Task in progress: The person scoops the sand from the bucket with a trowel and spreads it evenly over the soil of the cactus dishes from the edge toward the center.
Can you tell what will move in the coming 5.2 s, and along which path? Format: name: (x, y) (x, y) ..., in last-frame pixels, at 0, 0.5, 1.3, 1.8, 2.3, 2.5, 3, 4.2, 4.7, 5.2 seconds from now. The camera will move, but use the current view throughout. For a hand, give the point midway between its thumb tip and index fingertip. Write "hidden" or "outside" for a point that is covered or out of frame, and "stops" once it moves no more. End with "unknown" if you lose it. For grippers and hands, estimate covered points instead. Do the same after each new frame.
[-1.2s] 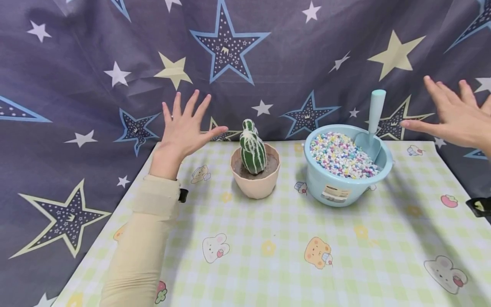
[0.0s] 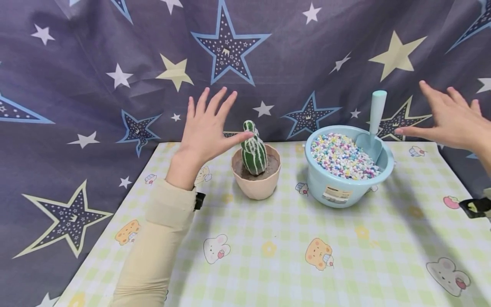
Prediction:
light blue plastic trowel: (373, 133) (373, 133) (373, 133) (373, 133) (373, 133) (373, 133) (373, 133) (392, 121) (401, 130) (400, 141)
left hand: (239, 114) (256, 118) (290, 127) (313, 141) (316, 148) (315, 150) (313, 152) (311, 153) unknown
right hand: (402, 106) (398, 106) (383, 101) (375, 99) (370, 98) (369, 98) (366, 98) (406, 86) (438, 96) (441, 113)

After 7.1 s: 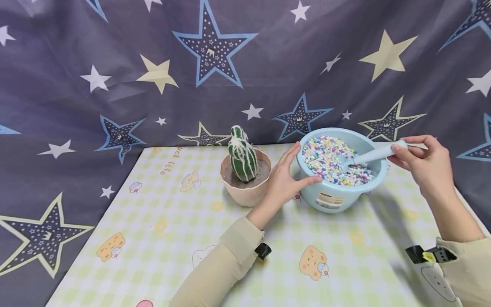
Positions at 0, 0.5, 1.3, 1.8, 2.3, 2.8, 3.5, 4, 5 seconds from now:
light blue plastic trowel: (359, 159) (361, 167) (364, 170) (363, 169) (358, 166) (360, 165) (365, 163) stops
right hand: (389, 144) (387, 157) (395, 164) (393, 167) (384, 162) (389, 160) (397, 163) (398, 162) (405, 158)

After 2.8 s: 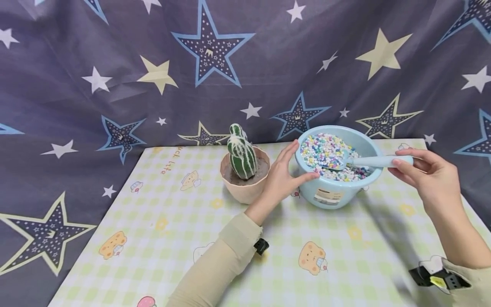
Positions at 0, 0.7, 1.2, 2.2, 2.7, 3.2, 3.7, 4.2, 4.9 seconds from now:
light blue plastic trowel: (357, 161) (361, 160) (361, 160) (363, 157) (362, 156) (363, 155) (362, 152) (357, 149) (346, 146)
left hand: (301, 157) (301, 157) (300, 157) (297, 156) (296, 155) (286, 151) (259, 135) (230, 132) (212, 143)
right hand: (385, 156) (393, 159) (394, 158) (401, 153) (402, 152) (403, 151) (403, 148) (397, 144) (384, 141)

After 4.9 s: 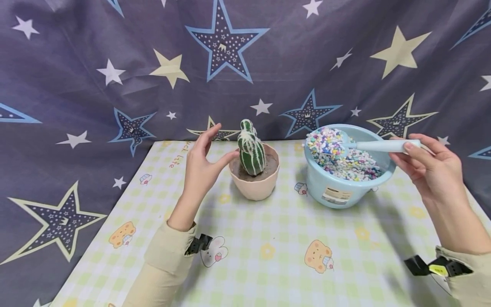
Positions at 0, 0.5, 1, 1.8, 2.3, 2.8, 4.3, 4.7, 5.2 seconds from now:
light blue plastic trowel: (357, 145) (347, 144) (337, 143) (322, 141) (314, 143) (310, 145) (304, 149) stops
left hand: (223, 138) (222, 146) (224, 152) (230, 158) (234, 161) (234, 164) unknown
right hand: (398, 141) (385, 138) (374, 134) (356, 131) (346, 132) (341, 133) (331, 132) stops

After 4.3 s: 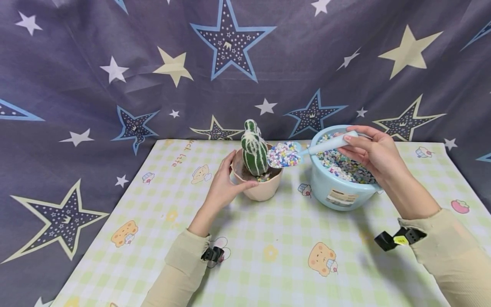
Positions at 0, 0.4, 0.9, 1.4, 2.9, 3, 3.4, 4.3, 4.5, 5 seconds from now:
light blue plastic trowel: (310, 150) (310, 151) (310, 152) (308, 152) (305, 152) (305, 153) (304, 153) (301, 153) stops
right hand: (338, 133) (337, 133) (336, 132) (333, 133) (323, 129) (323, 129) (322, 129) (318, 128) (318, 127) (314, 126)

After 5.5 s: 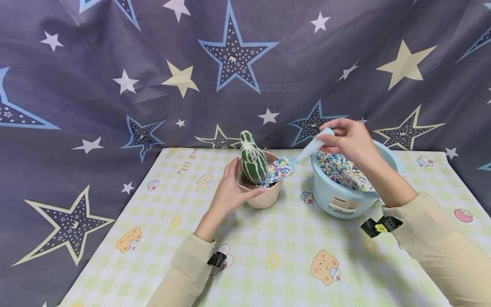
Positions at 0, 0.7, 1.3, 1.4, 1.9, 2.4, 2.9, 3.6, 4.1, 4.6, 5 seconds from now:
light blue plastic trowel: (298, 159) (295, 157) (295, 155) (294, 155) (292, 153) (288, 152) (286, 152) (283, 153) (280, 152) stops
right hand: (312, 133) (307, 129) (303, 128) (302, 127) (298, 126) (291, 126) (286, 127) (281, 130) (276, 130) (273, 131) (271, 132)

